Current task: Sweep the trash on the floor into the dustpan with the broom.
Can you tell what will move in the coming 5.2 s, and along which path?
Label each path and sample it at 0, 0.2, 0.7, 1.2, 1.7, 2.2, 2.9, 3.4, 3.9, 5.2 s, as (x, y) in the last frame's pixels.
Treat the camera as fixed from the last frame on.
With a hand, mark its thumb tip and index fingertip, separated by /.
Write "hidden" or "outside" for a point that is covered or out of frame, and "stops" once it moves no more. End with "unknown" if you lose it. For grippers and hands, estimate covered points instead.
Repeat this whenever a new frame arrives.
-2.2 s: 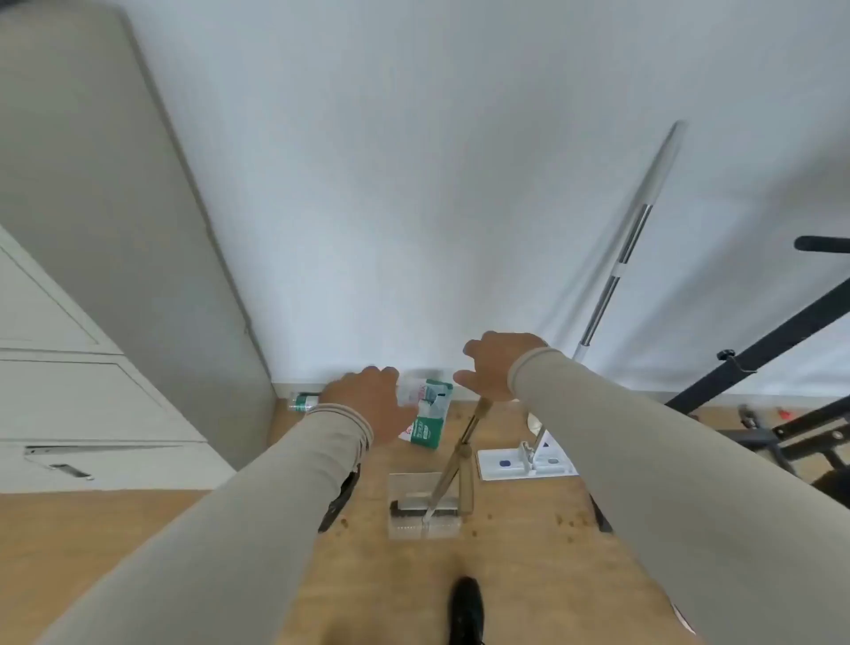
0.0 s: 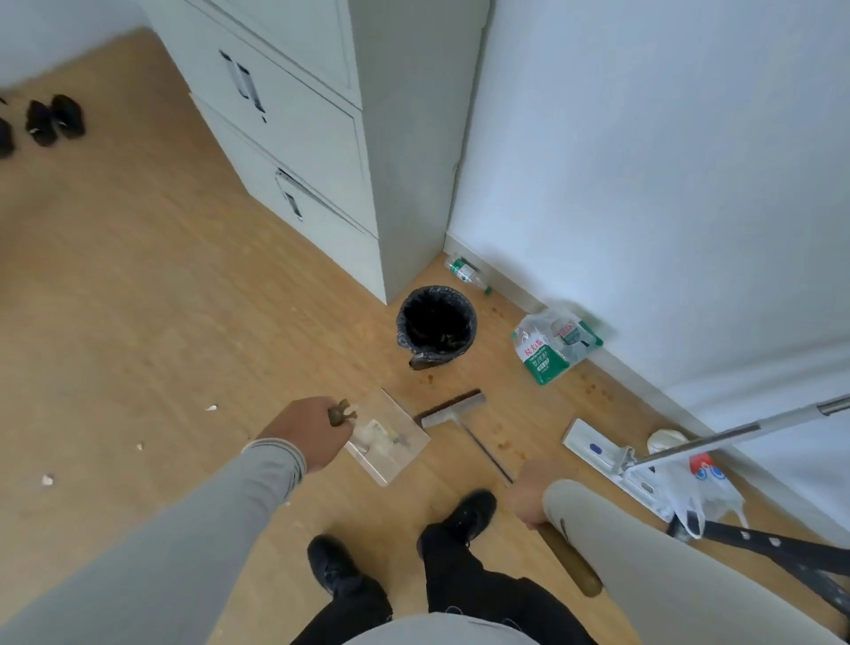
long-handled broom: hidden (408, 461) (247, 473) (230, 472) (152, 547) (114, 557) (95, 545) (57, 423) (47, 431) outside
clear long-handled dustpan: (384, 436) (286, 474) (74, 574) (59, 581) (28, 573) outside outside outside outside outside
left hand: (349, 418)/(337, 435) (246, 461)/(238, 479) outside outside outside outside outside outside outside outside

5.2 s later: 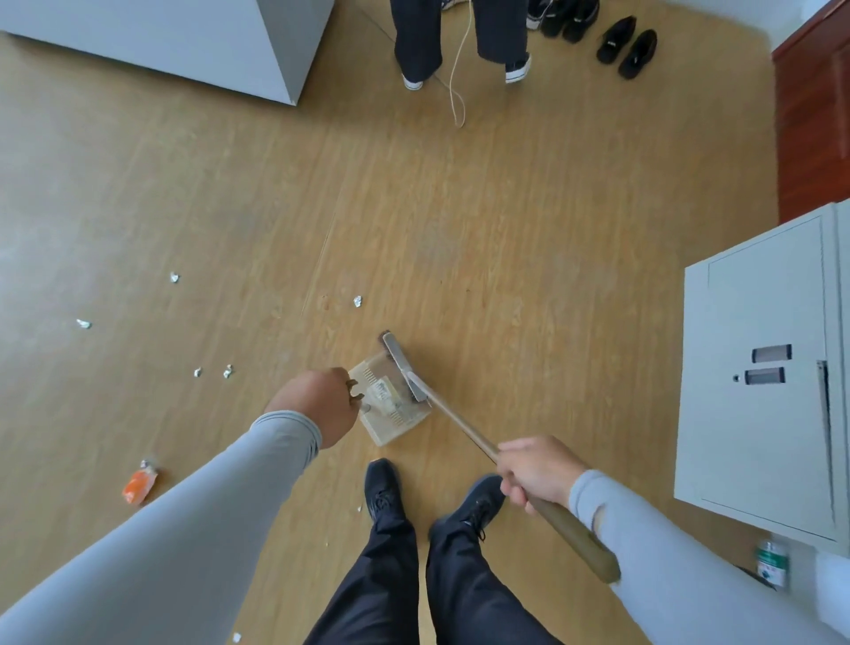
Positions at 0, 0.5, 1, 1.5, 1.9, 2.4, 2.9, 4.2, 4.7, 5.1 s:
long-handled broom: (465, 427) (472, 439) (662, 390) (752, 256) (690, 267) (684, 222) (686, 282) (708, 268) (705, 259) (670, 191)
clear long-handled dustpan: (386, 399) (384, 400) (482, 349) (618, 254) (615, 239) (600, 233) (597, 237) (611, 228) (609, 226) (596, 211)
left hand: (349, 392)/(337, 396) (351, 400)/(340, 405) (441, 333)/(429, 342) (576, 249)/(568, 258) (590, 241)/(577, 250) (575, 236)/(565, 247) (574, 237)/(562, 247) (590, 219)/(583, 225) (586, 221)/(580, 227) (570, 198)/(559, 206)
right hand: (510, 473)/(497, 463) (522, 492)/(515, 481) (674, 444)/(661, 443) (749, 294)/(744, 293) (709, 309)/(691, 311) (701, 250)/(686, 251) (790, 330)/(746, 310) (732, 298)/(721, 305) (768, 299)/(740, 296) (688, 219)/(677, 223)

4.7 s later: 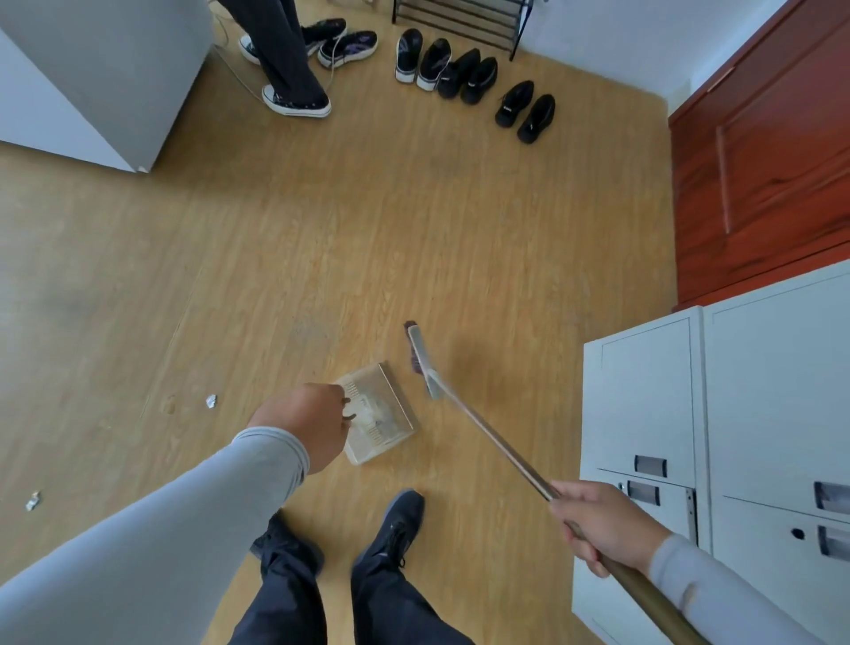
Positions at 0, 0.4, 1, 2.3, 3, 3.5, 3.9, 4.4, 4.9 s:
long-handled broom: (502, 443) (494, 327) (503, 391) (448, 440) (359, 389) (263, 321) (302, 364) (277, 330) (363, 310)
clear long-handled dustpan: (373, 414) (369, 385) (367, 387) (362, 397) (157, 440) (94, 405) (57, 425) (58, 425) (82, 406)
left hand: (340, 411)/(333, 418) (330, 374)/(321, 380) (330, 372)/(318, 380) (334, 380)/(321, 388) (91, 468)/(100, 478) outside outside outside outside
right hand: (557, 515)/(537, 496) (509, 366)/(504, 363) (556, 455)/(534, 439) (468, 496)/(465, 483) (382, 450)/(391, 421) (294, 370)/(301, 366) (361, 408)/(364, 387) (346, 338)/(334, 327) (444, 332)/(437, 320)

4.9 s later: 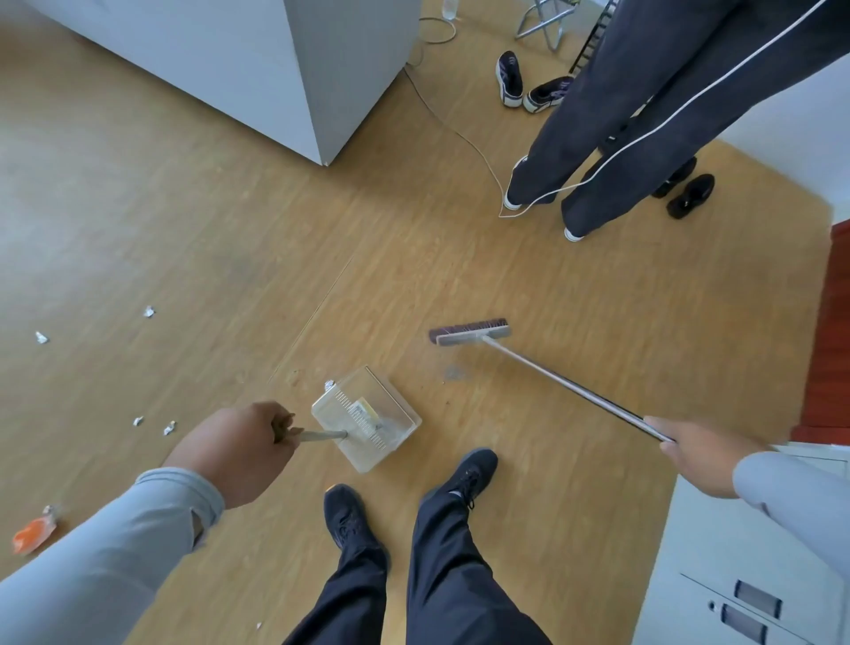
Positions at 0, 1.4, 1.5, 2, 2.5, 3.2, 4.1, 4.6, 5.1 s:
long-handled broom: (571, 384) (471, 453) (492, 439) (467, 444) (520, 385) (555, 426) (539, 363) (492, 413) (470, 424)
clear long-handled dustpan: (365, 419) (387, 404) (392, 395) (394, 395) (397, 391) (397, 397) (394, 385) (391, 374) (385, 385)
left hand: (293, 428)/(288, 430) (365, 390)/(358, 396) (364, 390)/(357, 398) (369, 389)/(360, 397) (368, 390)/(360, 399) (369, 393)/(357, 402) (369, 387)/(359, 396) (365, 380)/(357, 391) (358, 378)/(348, 387)
right hand: (671, 441)/(650, 420) (528, 506)/(515, 491) (560, 502)/(544, 487) (495, 491)/(490, 495) (551, 440)/(541, 441) (592, 486)/(583, 493) (565, 410)/(559, 418) (562, 450)/(547, 436) (510, 471)/(500, 476)

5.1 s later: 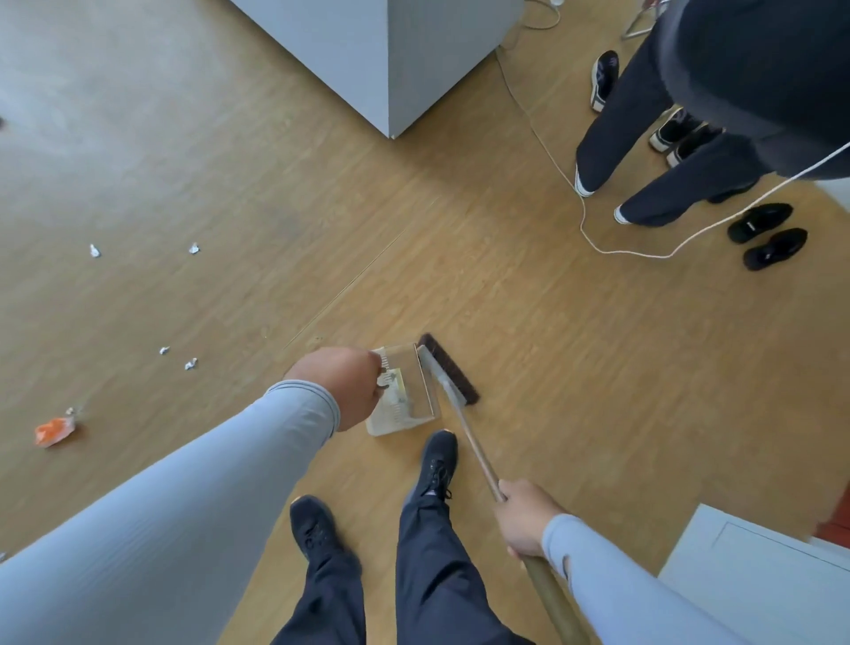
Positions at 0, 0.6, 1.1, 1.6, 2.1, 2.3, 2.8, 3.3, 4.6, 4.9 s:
long-handled broom: (478, 450) (442, 451) (310, 469) (331, 435) (282, 479) (299, 443) (402, 296) (344, 216) (189, 70) (209, 114)
clear long-handled dustpan: (400, 391) (225, 494) (184, 484) (173, 474) (141, 495) (101, 516) (137, 335) (210, 212) (46, 167) (60, 153)
left hand: (374, 378)/(362, 384) (142, 521)/(152, 510) (122, 485)/(124, 480) (120, 468)/(123, 466) (100, 529)/(119, 512) (43, 530)/(60, 523) (67, 333)/(72, 342) (126, 223)/(121, 229) outside/(5, 197) (7, 174)/(9, 187)
right hand: (509, 511)/(496, 513) (470, 518)/(474, 499) (343, 527)/(339, 534) (358, 487)/(354, 491) (331, 557)/(329, 523) (339, 505)/(355, 462) (426, 321)/(427, 329) (345, 252)/(337, 252) (220, 89)/(229, 106) (258, 120)/(254, 127)

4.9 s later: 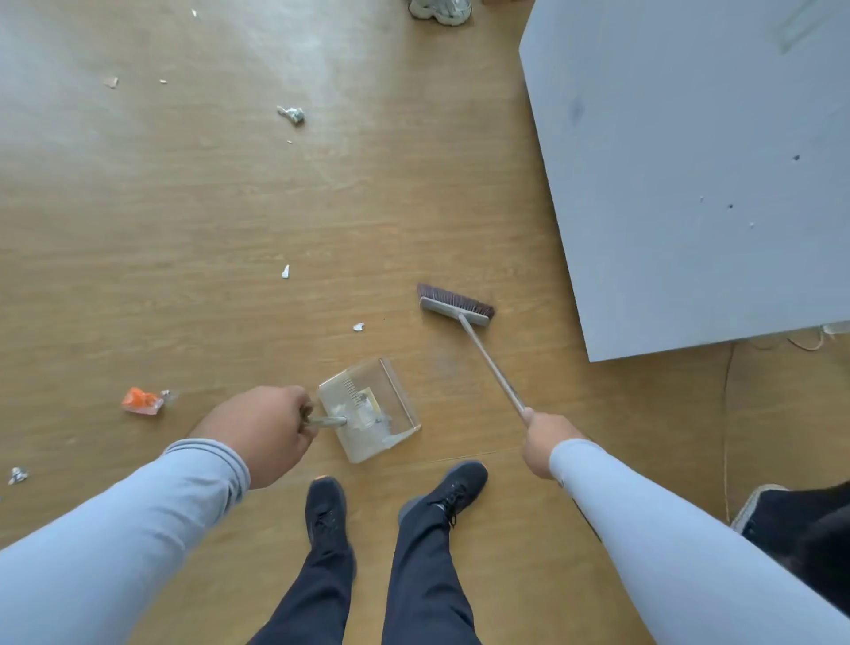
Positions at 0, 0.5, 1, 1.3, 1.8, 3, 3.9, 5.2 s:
long-handled broom: (497, 372) (585, 464) (473, 461) (478, 476) (437, 500) (554, 415) (559, 431) (444, 431)
clear long-handled dustpan: (368, 410) (356, 415) (373, 413) (353, 415) (353, 428) (371, 408) (361, 382) (272, 420)
left hand: (315, 417)/(305, 416) (310, 404)/(303, 399) (336, 408)/(331, 404) (327, 418)/(326, 414) (333, 417)/(325, 412) (320, 409)/(315, 409) (320, 378)/(314, 374) (259, 437)/(251, 437)
right hand: (544, 440)/(526, 408) (680, 569)/(651, 532) (470, 534)/(466, 528) (560, 596)/(531, 566) (484, 573)/(461, 562) (582, 476)/(579, 480) (619, 513)/(596, 499) (528, 477)/(500, 452)

